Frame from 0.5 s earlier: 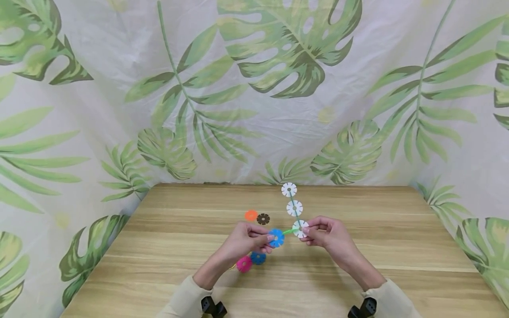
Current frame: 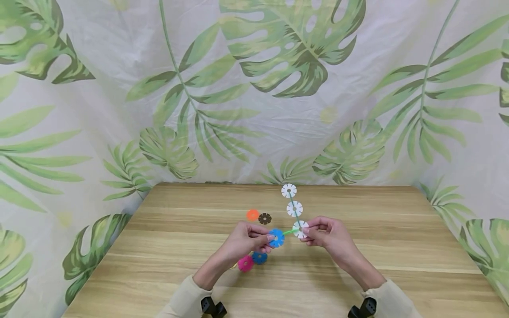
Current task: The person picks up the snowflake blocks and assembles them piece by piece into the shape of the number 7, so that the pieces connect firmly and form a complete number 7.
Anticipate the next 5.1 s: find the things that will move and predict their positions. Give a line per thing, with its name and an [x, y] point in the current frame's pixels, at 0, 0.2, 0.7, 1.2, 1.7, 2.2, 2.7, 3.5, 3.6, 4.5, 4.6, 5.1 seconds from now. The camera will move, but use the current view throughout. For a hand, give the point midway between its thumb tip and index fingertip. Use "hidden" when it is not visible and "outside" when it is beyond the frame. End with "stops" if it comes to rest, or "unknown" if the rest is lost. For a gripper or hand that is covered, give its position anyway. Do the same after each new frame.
white and green snowflake block chain: [294, 209] [294, 211] [291, 213] [293, 215] [294, 215] [294, 214] [300, 210] stops
light blue snowflake block: [276, 238] [276, 240] [281, 243] [282, 244] [282, 243] [282, 241] [287, 236] [287, 237] [287, 238] [290, 233] stops
orange snowflake block: [253, 215] [253, 215] [253, 215] [253, 215] [253, 215] [253, 215] [255, 215] [253, 214] [253, 213] [271, 229] [272, 232] [275, 237]
left hand: [264, 236] [266, 239] [270, 241] [271, 240] [272, 239] [267, 237] [242, 214] [245, 215] [245, 215] [257, 229] [259, 233] [263, 240]
right hand: [293, 229] [292, 230] [292, 234] [294, 235] [294, 234] [295, 232] [300, 229] stops

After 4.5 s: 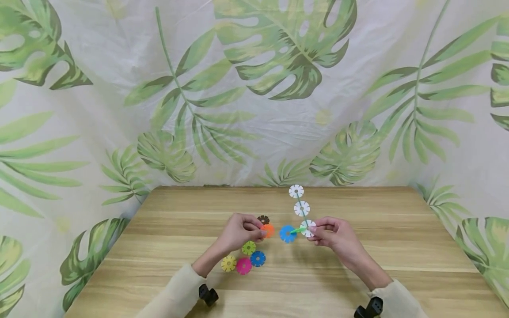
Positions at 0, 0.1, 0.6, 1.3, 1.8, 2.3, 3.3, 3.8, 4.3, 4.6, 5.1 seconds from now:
light blue snowflake block: [288, 234] [288, 234] [286, 235] [284, 238] [284, 237] [286, 235] [292, 234] [298, 228] stops
orange snowflake block: [268, 231] [269, 234] [272, 239] [275, 241] [276, 240] [277, 237] [281, 240] [288, 232] stops
left hand: [255, 230] [257, 234] [260, 242] [263, 244] [264, 242] [265, 240] [264, 246] [251, 258] [251, 255] stops
right hand: [300, 227] [301, 227] [298, 228] [295, 230] [297, 230] [297, 228] [285, 236] [291, 231] stops

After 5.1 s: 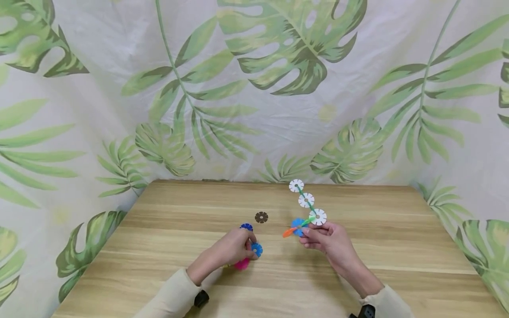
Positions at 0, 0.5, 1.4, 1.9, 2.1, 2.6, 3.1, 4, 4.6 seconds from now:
light blue snowflake block: [256, 250] [256, 248] [274, 239] [277, 239] [277, 240] [277, 237] [279, 234] [284, 232] [284, 234]
left hand: [248, 249] [249, 250] [264, 239] [265, 239] [266, 239] [266, 236] [268, 234] [238, 229] [236, 228]

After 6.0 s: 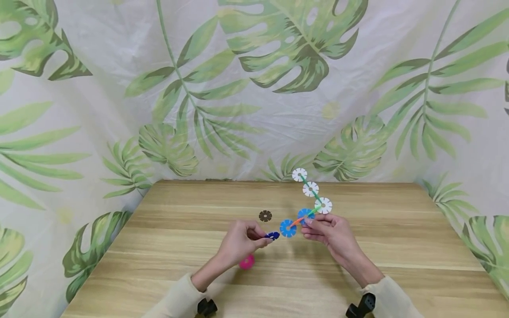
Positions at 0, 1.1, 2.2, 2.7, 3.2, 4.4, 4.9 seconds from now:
white and green snowflake block chain: [310, 190] [312, 192] [312, 195] [314, 195] [311, 189] [326, 186] [323, 187]
light blue snowflake block: [305, 217] [305, 219] [304, 221] [305, 221] [306, 214] [322, 210] [319, 211]
orange snowflake block: [297, 223] [296, 224] [293, 226] [294, 226] [296, 218] [312, 216] [309, 215]
light blue snowflake block: [288, 229] [287, 231] [284, 231] [286, 231] [288, 225] [302, 222] [300, 222]
dark blue snowflake block: [273, 236] [279, 235] [276, 234] [278, 233] [280, 228] [293, 228] [290, 228]
left hand: [259, 240] [268, 239] [264, 238] [266, 238] [268, 233] [258, 212] [256, 216]

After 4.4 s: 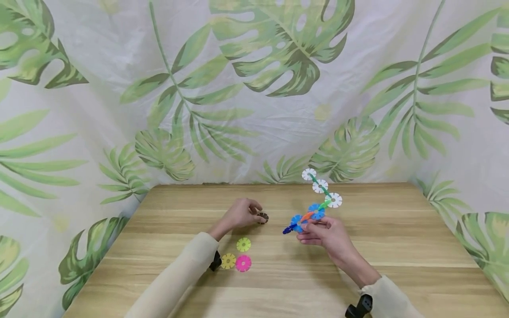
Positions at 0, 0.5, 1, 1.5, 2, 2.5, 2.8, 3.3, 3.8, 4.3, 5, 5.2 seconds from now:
brown snowflake block: [262, 217] [262, 217] [264, 221] [274, 233] [275, 237] [275, 240] [277, 240] [279, 240] [277, 240] [278, 238] stops
left hand: [255, 215] [253, 218] [254, 218] [263, 229] [264, 233] [264, 235] [266, 236] [267, 237] [266, 235] [268, 234] [239, 239] [236, 243]

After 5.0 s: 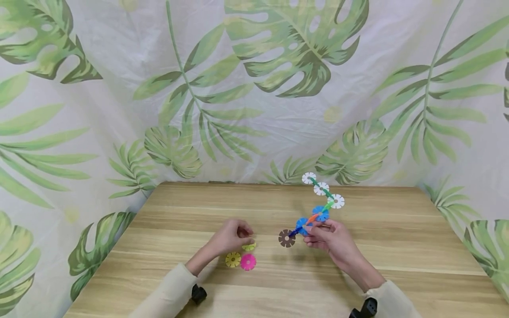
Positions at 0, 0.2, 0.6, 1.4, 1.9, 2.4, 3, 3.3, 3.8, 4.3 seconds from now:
lime yellow snowflake block: [249, 246] [250, 244] [249, 243] [254, 245] [269, 241] [275, 240] [277, 240] [276, 237] stops
left hand: [245, 238] [242, 242] [240, 241] [244, 243] [257, 241] [264, 243] [265, 243] [264, 242] [266, 241] [268, 239]

